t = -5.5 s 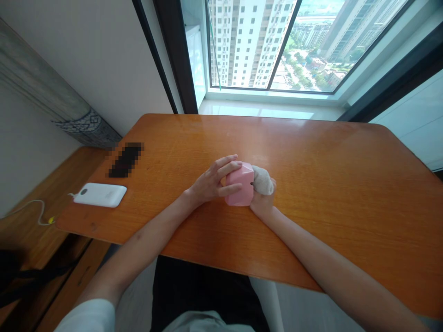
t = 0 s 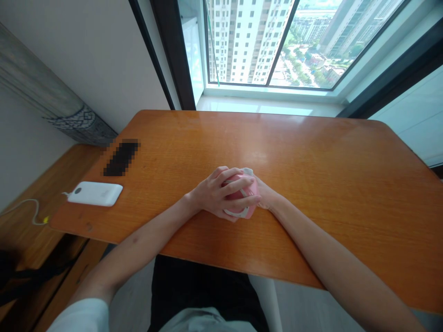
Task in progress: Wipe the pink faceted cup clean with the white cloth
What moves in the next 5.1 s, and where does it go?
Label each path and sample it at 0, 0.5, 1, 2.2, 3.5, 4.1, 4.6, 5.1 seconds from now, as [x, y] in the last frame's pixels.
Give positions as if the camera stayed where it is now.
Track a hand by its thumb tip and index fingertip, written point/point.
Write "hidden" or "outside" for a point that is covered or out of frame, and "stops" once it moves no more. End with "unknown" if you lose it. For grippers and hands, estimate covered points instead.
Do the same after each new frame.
pink faceted cup: [242, 196] [241, 192] [242, 188] [238, 174] [247, 174] [237, 180] [236, 182] [229, 178]
white cloth: [248, 173] [251, 172] [253, 170] [255, 176] [271, 170] [254, 169] [256, 175] [250, 178]
left hand: [238, 217]/[248, 202] [243, 216]/[256, 196] [248, 210]/[256, 176] [243, 186]/[238, 153] [243, 218]/[233, 151] [227, 180]/[246, 190] [239, 211]/[237, 165] [233, 175]/[240, 177]

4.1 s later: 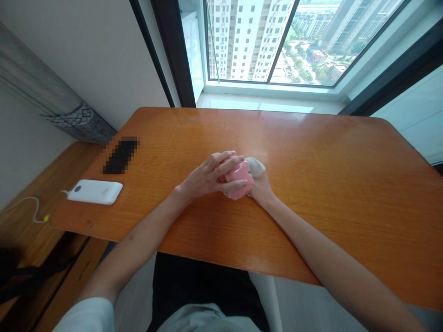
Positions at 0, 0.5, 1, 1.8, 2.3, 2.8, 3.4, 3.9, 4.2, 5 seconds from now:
pink faceted cup: [238, 178] [237, 180] [230, 176] [246, 170] [239, 176] [237, 179] [232, 179] [245, 171] [240, 176] [230, 181]
white cloth: [255, 167] [257, 173] [251, 176] [270, 167] [258, 166] [258, 171] [256, 173] [270, 168] [262, 167] [256, 176]
left hand: [228, 178]/[247, 188] [240, 209]/[238, 162] [234, 173]/[241, 174] [240, 213]/[233, 150] [235, 181]/[251, 175] [240, 204]/[239, 161] [229, 162]/[243, 181] [237, 209]/[234, 147] [237, 187]/[250, 178] [225, 162]/[243, 173]
right hand: [233, 172]/[234, 169] [234, 176]/[241, 178] [238, 175]/[234, 177] [245, 165]/[249, 167] [234, 172]/[236, 169] [234, 174]/[239, 172] [235, 173]/[239, 170] [245, 163]/[248, 165] [237, 168]/[240, 164] [235, 174]/[237, 171]

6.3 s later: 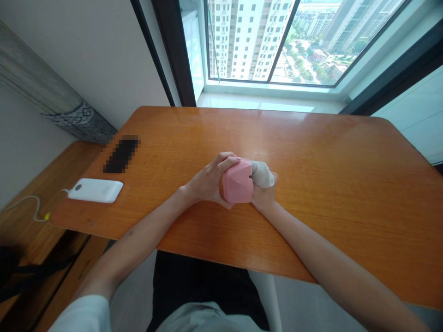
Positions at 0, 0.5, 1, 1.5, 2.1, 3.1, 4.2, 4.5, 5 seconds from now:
left hand: [238, 206]/[239, 160] [231, 183]/[237, 185] [220, 170]/[236, 159] [231, 175]/[245, 171] [236, 209]/[238, 160] [226, 180]/[227, 143] [234, 205]/[242, 172] [225, 187]/[244, 171] [233, 183]/[241, 180]
right hand: [239, 173]/[245, 179] [239, 176]/[239, 172] [243, 170]/[251, 182] [243, 166]/[248, 174] [240, 178]/[239, 173] [239, 174]/[246, 178] [242, 177]/[240, 182] [244, 175]/[241, 172] [241, 170]/[247, 179]

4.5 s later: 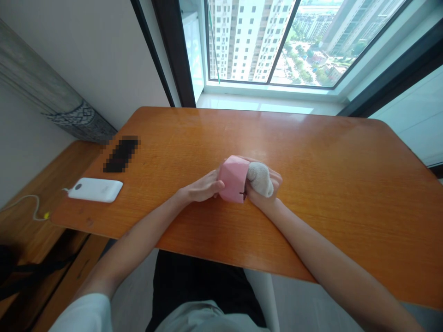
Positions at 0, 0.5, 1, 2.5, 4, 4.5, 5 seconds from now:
pink faceted cup: [233, 179] [239, 178] [239, 182] [227, 181] [228, 186] [235, 179] [236, 182]
white cloth: [260, 179] [263, 173] [262, 179] [252, 178] [251, 184] [263, 177] [259, 175]
left hand: [223, 187]/[242, 172] [231, 183]/[239, 180] [239, 212]/[236, 158] [226, 172]/[236, 180] [226, 172]/[234, 203] [222, 167]/[233, 149] [237, 206]/[237, 165]
right hand: [242, 175]/[239, 172] [239, 171]/[245, 179] [239, 179]/[239, 179] [237, 177]/[234, 178] [240, 179]/[235, 183] [243, 173]/[242, 168] [239, 175]/[242, 180]

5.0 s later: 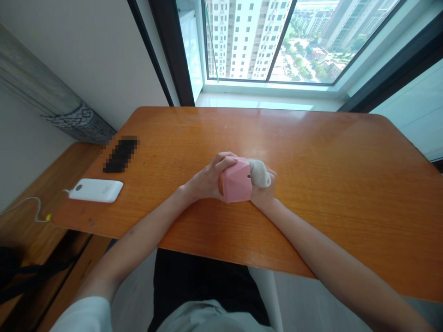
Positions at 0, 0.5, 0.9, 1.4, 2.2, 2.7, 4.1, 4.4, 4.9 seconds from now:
pink faceted cup: [236, 180] [232, 178] [224, 158] [228, 168] [231, 173] [233, 169] [231, 172] [233, 168] [231, 171]
white cloth: [260, 172] [257, 177] [287, 142] [249, 161] [246, 162] [249, 157] [237, 163] [247, 158] [238, 162]
left hand: [238, 204]/[237, 162] [224, 182]/[239, 186] [203, 145]/[236, 161] [217, 158]/[235, 168] [234, 170]/[233, 177] [242, 176]/[240, 151] [241, 183]/[235, 157] [240, 181]/[236, 154] [241, 181]/[237, 164]
right hand: [240, 172]/[243, 178] [239, 177]/[237, 175] [278, 148]/[286, 138] [241, 172]/[239, 150] [239, 169]/[238, 148] [244, 162]/[240, 145] [234, 174]/[227, 155] [243, 164]/[237, 146] [233, 174]/[228, 154]

